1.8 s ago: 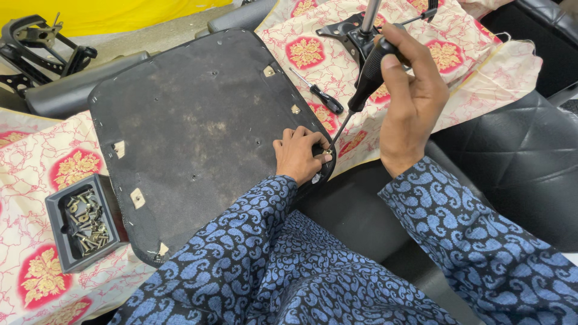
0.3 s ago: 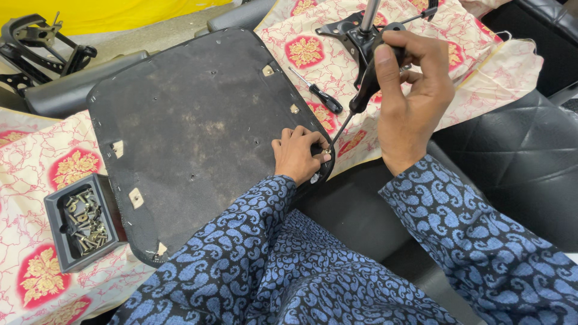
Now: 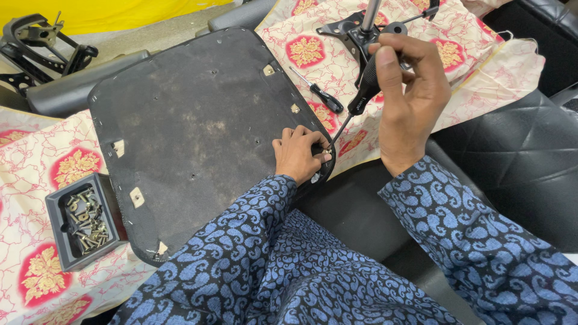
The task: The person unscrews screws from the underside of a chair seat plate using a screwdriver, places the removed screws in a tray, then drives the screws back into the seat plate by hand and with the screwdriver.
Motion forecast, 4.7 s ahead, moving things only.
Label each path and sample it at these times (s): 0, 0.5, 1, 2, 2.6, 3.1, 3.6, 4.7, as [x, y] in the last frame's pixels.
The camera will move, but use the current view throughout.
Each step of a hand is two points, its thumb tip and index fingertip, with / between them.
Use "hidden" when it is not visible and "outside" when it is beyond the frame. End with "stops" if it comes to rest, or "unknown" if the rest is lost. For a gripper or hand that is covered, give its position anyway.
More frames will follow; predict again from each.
right hand: [383, 55]/[386, 46] [397, 57]/[389, 33] [399, 60]/[390, 40] [380, 51]/[391, 30] [384, 47]/[387, 34] [389, 47]/[387, 29] [380, 50]/[387, 36] [387, 50]/[391, 35]

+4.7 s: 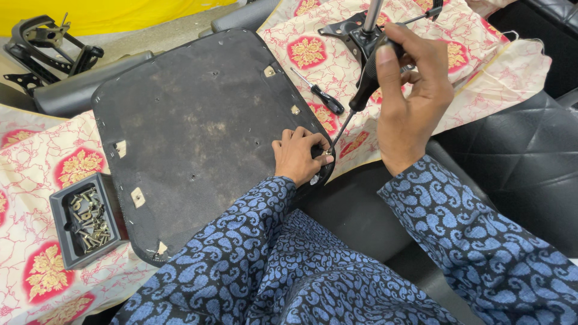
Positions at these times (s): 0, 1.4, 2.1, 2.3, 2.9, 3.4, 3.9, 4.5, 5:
right hand: [383, 52]/[387, 37] [368, 53]/[380, 41] [375, 47]/[378, 38] [385, 53]/[382, 38] [374, 51]/[385, 34] [371, 48]/[387, 35] [370, 50]/[386, 39] [378, 50]/[379, 38] [379, 51]/[381, 33]

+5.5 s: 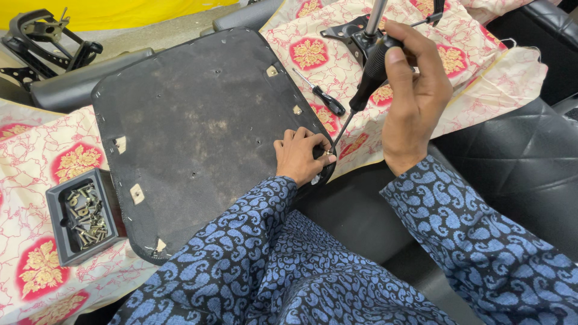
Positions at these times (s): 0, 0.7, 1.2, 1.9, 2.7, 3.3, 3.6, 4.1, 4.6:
large black-handled screwdriver: [363, 92] [364, 95] [366, 95] [364, 96] [369, 95] [373, 95] [385, 90] [371, 91] [349, 97]
right hand: [389, 54]/[389, 35] [378, 48]/[388, 41] [385, 50]/[392, 38] [375, 55]/[388, 40] [405, 53]/[395, 38] [399, 51]/[399, 27] [414, 37]/[428, 9] [407, 93]/[405, 96] [354, 113]/[363, 119]

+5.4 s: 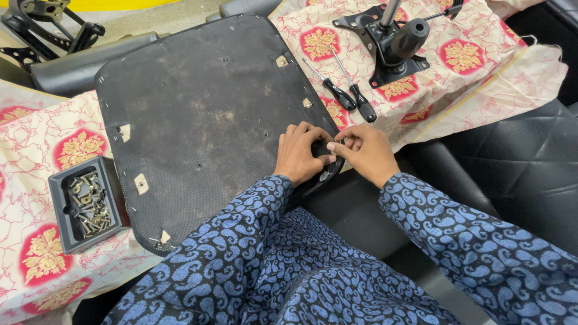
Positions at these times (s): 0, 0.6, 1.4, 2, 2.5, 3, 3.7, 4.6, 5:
left hand: [334, 161]/[329, 141] [329, 163]/[326, 138] [328, 165]/[323, 132] stops
right hand: [333, 147]/[341, 142] [335, 153]/[335, 146] [338, 154]/[330, 146] [337, 157]/[326, 148] [336, 155]/[325, 145] [334, 155]/[324, 143] [334, 155]/[337, 148] stops

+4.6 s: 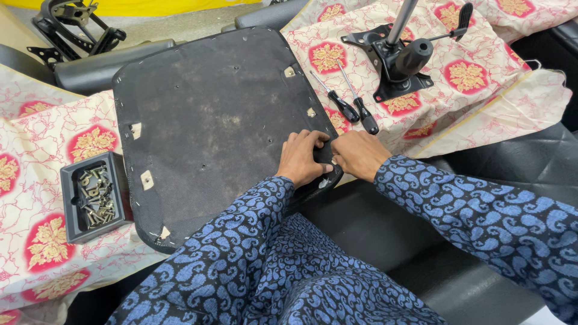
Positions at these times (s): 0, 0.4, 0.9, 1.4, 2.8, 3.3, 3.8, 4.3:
left hand: [329, 170]/[326, 138] [330, 169]/[326, 138] [330, 170]/[327, 139] [341, 168]/[337, 150] [352, 158]/[346, 154] [348, 155]/[343, 154] stops
right hand: [336, 158]/[339, 155] [335, 160]/[340, 156] [333, 161]/[342, 155] [345, 159]/[337, 152] [361, 157]/[355, 152] stops

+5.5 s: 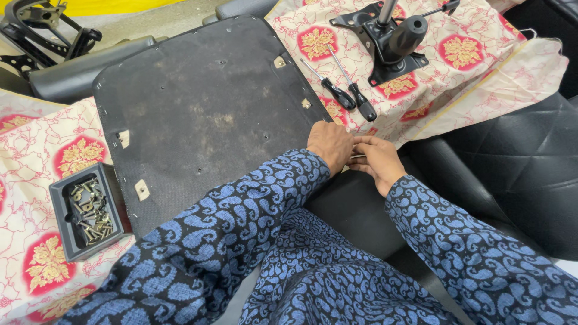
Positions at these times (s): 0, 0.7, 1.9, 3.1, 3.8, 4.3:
large black-handled screwdriver: [359, 95] [359, 95] [344, 98] [340, 80] [315, 83] [313, 84]
left hand: [344, 153]/[340, 150] [202, 137]/[197, 138] [175, 190]/[143, 178] [180, 187]/[139, 178] stops
right hand: [357, 147]/[350, 143] [349, 138]/[346, 134] [339, 112]/[344, 95] [365, 55]/[376, 37] [310, 83]/[324, 51] [304, 79]/[321, 52]

